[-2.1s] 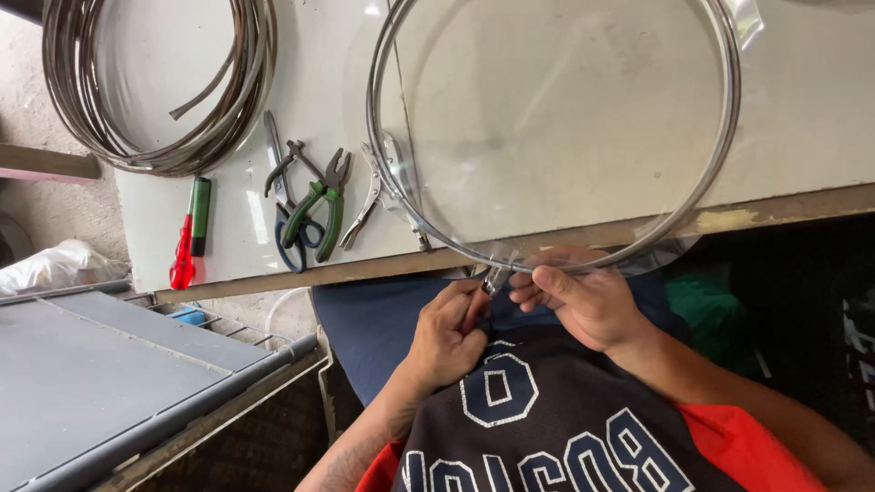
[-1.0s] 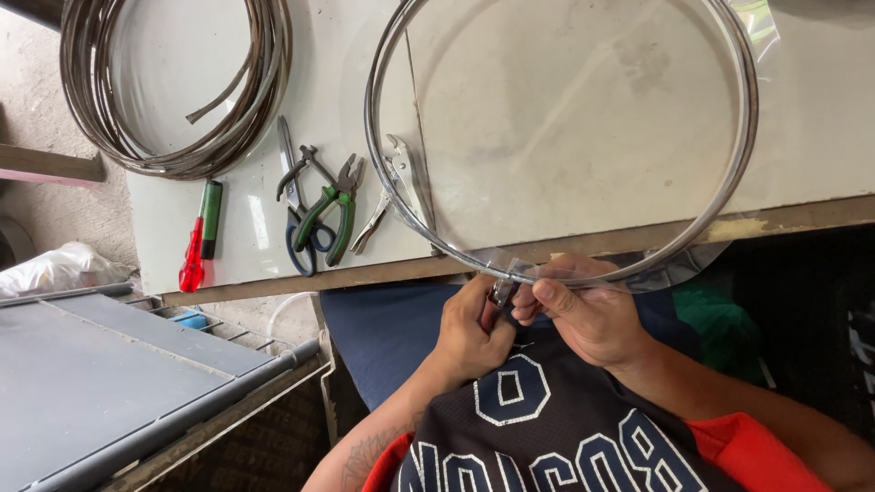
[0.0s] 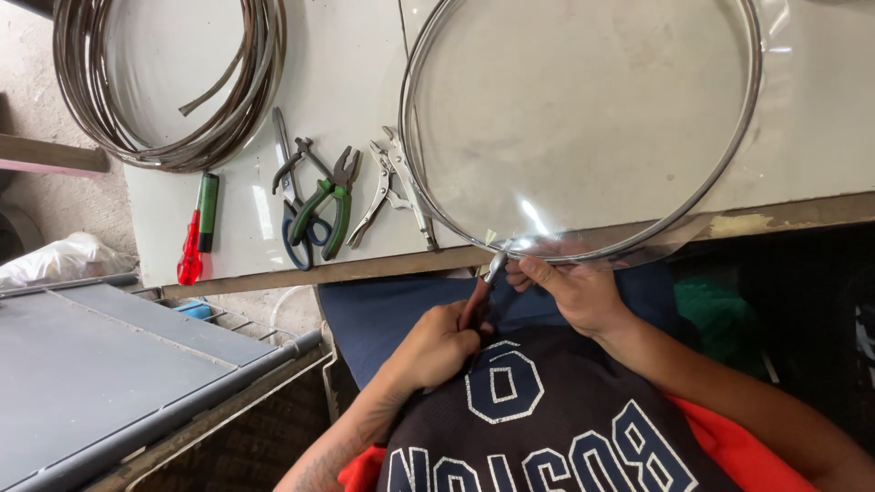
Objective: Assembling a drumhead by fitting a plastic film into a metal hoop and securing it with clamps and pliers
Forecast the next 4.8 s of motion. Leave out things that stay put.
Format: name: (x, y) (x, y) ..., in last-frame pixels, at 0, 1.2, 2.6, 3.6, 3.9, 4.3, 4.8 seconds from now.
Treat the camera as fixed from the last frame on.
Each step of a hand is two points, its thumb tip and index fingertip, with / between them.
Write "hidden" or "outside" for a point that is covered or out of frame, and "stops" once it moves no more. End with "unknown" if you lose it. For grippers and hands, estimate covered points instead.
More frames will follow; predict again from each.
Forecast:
metal hoop with clear plastic film: (581, 90) (581, 105) (562, 108) (568, 114) (571, 111) (571, 112) (586, 114)
left hand: (475, 344)/(483, 337) (483, 314)/(489, 267) (464, 337)/(477, 325) (467, 334)/(472, 328) (462, 330)/(471, 324) (457, 333)/(465, 332) (478, 323)/(489, 304)
right hand: (522, 260)/(516, 266) (549, 281)/(537, 274) (519, 273)/(513, 266) (516, 274)/(508, 266) (513, 274)/(509, 266) (512, 272)/(508, 267) (537, 279)/(528, 271)

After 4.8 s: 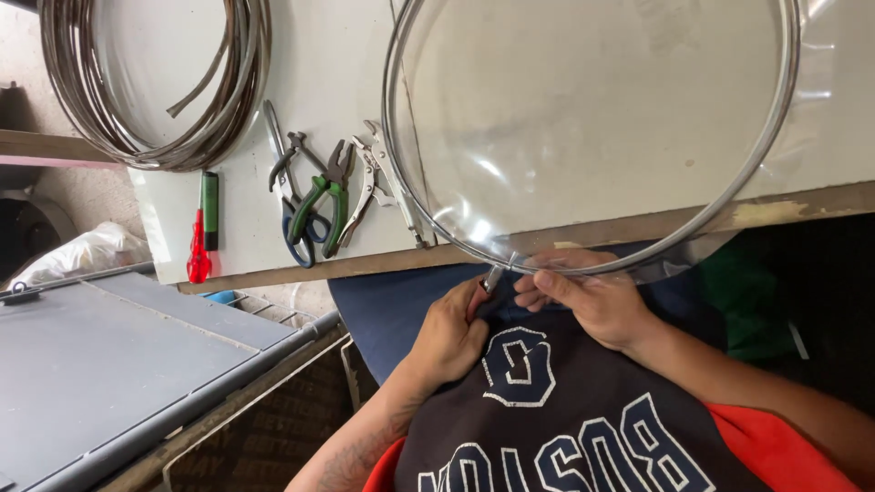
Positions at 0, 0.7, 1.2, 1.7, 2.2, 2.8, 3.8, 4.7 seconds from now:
metal hoop with clear plastic film: (591, 93) (575, 85) (575, 83) (559, 85) (579, 79) (573, 81) outside outside
locking pliers with maroon handles: (481, 295) (494, 294) (498, 290) (496, 294) (479, 296) (476, 289) (446, 183) (428, 216)
left hand: (478, 321)/(488, 301) (490, 304)/(505, 285) (491, 305)/(504, 265) (497, 305)/(504, 298) (468, 336)/(481, 315) (473, 323)/(482, 322) (488, 232)/(445, 188) (226, 177)/(209, 165)
right hand: (538, 275)/(529, 266) (544, 284)/(525, 282) (545, 280)/(528, 272) (539, 284)/(521, 277) (525, 269)/(516, 265) (514, 259)/(512, 256) (580, 186)/(554, 213) (694, 4)/outside

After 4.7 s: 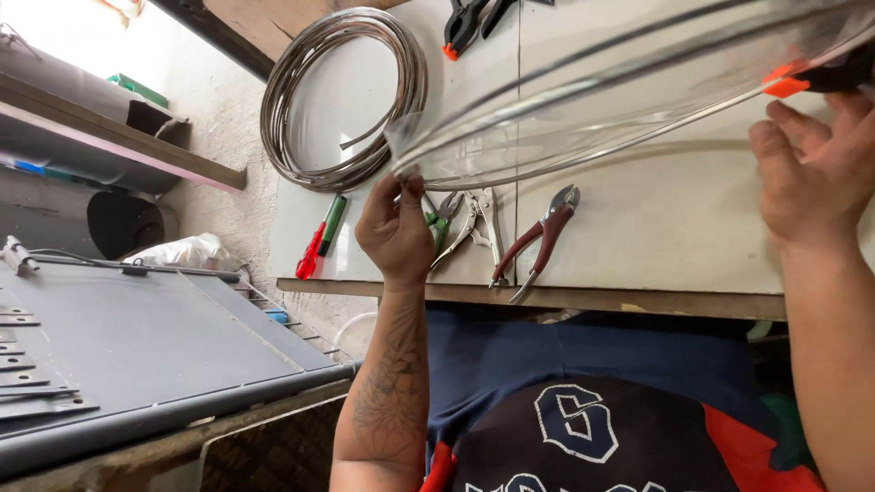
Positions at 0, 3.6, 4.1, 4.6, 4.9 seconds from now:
metal hoop with clear plastic film: (636, 85) outside outside (837, 103) (620, 107)
locking pliers with maroon handles: (543, 239) (703, 340) (704, 339) (574, 254) (530, 243)
black spring clamp with orange tips: (831, 74) hidden hidden hidden (575, 164)
left hand: (413, 181)/(405, 170) (668, 369)/(664, 368) (669, 367)/(664, 366) (581, 300)/(587, 288) (539, 283)/(545, 276)

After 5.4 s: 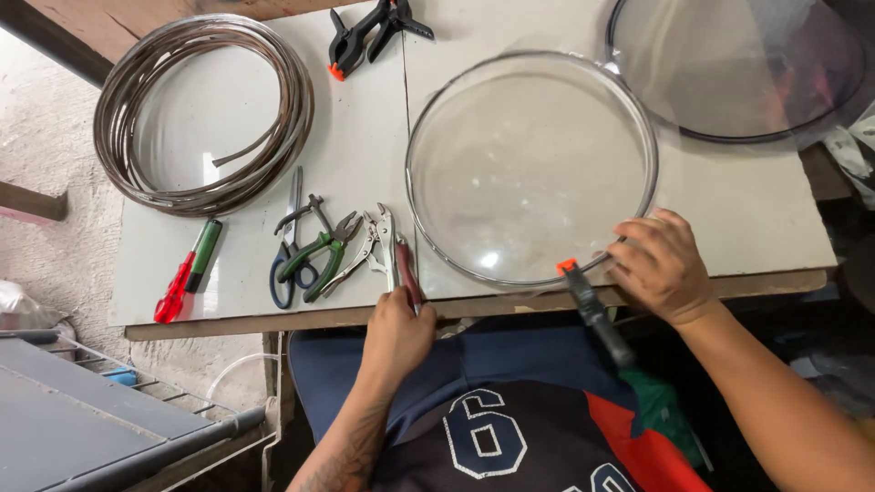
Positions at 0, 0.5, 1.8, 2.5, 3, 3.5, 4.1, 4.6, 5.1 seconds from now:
metal hoop with clear plastic film: (532, 168) (535, 162) (560, 218) (500, 171) (501, 169) (503, 168) (537, 182) (548, 185) (542, 160)
locking pliers with maroon handles: (406, 273) (394, 226) (389, 233) (356, 210) (367, 224) stops
black spring clamp with orange tips: (595, 314) (629, 276) (749, 176) (548, 44) (532, 83) (530, 77) (553, 52) (557, 26) (513, 18)
black spring clamp with orange tips: (351, 41) (351, 41) (351, 41) (351, 41) (351, 41) (351, 41) (351, 41) (355, 26) (328, 52)
left hand: (429, 308)/(414, 300) (390, 259)/(383, 253) (424, 293)/(411, 269) (391, 251)/(373, 219) (459, 322)/(461, 316) (477, 326)/(480, 322) (383, 160)/(372, 144) (346, 75)/(339, 55) (324, 82)/(313, 78)
right hand: (604, 258)/(611, 247) (675, 229)/(676, 202) (656, 277)/(666, 246) (601, 123)/(602, 87) (589, 243)/(597, 243) (547, 286)/(545, 271) (608, 296)/(608, 286) (617, 265)/(664, 243) (639, 201)/(657, 188)

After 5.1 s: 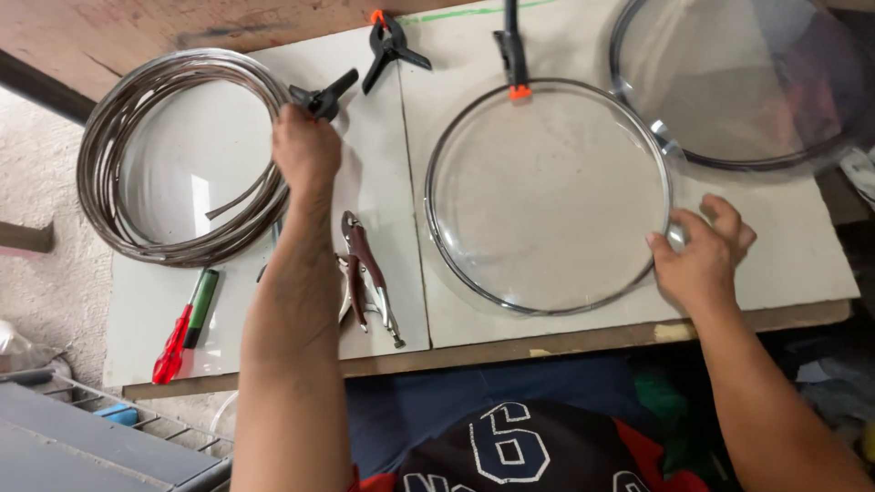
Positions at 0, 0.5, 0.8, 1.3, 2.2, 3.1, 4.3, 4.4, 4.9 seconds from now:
metal hoop with clear plastic film: (548, 195) (562, 197) (565, 206) (564, 214) (571, 223) (574, 240) stops
black spring clamp with orange tips: (513, 52) (481, 79) (493, 109) (483, 116) (442, 161) (438, 184) (445, 183) stops
black spring clamp with orange tips: (321, 101) (343, 351) (445, 460) outside (486, 427) (509, 433) (519, 416) (520, 415) (520, 406)
left hand: (318, 126)/(306, 122) (301, 325)/(286, 291) (419, 407)/(429, 386) outside/(489, 435) outside/(499, 431) outside/(503, 456) outside/(512, 447) outside/(512, 448) (522, 481)/(517, 438)
right hand: (652, 237)/(670, 223) (666, 208)/(672, 183) (506, 346)/(516, 318) (527, 331)/(510, 312) (564, 336)/(549, 355) (562, 351)/(567, 357) stops

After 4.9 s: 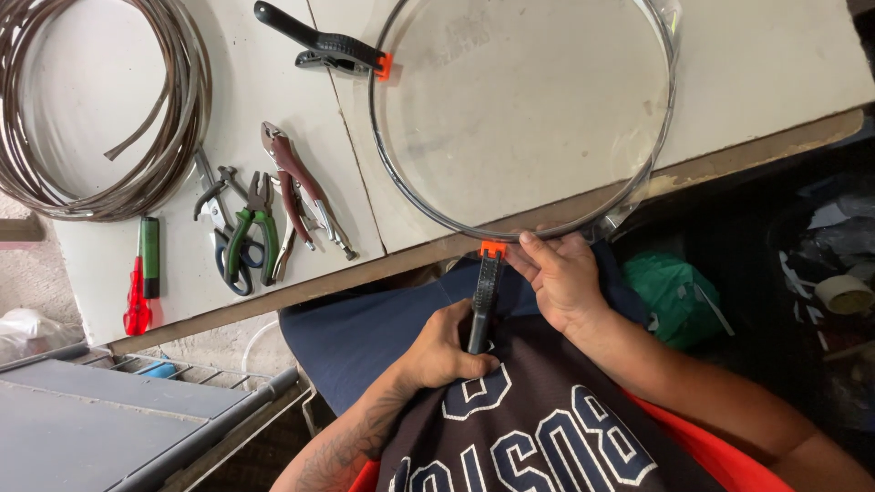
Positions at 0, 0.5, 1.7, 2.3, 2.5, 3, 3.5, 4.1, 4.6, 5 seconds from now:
metal hoop with clear plastic film: (522, 102) (519, 105) (532, 95) (537, 38) (497, 39) (417, 81) (431, 81) stops
black spring clamp with orange tips: (334, 46) (334, 46) (325, 59) (370, 151) (411, 220) (423, 269) (434, 257) (429, 263) (443, 262) (447, 262)
black spring clamp with orange tips: (485, 294) (491, 277) (529, 278) (717, 134) (721, 28) outside stops
left hand: (495, 364)/(489, 325) (504, 346)/(495, 303) (382, 239)/(332, 203) (328, 177)/(323, 150) (400, 256)/(386, 241) (465, 303)/(429, 283) (454, 288)/(471, 276) (479, 310)/(479, 291) (482, 315)/(484, 285) (491, 316)/(487, 286)
right hand: (522, 231)/(533, 229) (521, 234)/(537, 230) (554, 225)/(565, 216) (710, 46)/(691, 62) outside outside (526, 214)/(517, 209) (484, 190)/(488, 196) (488, 193)/(492, 193) (492, 199)/(488, 199)

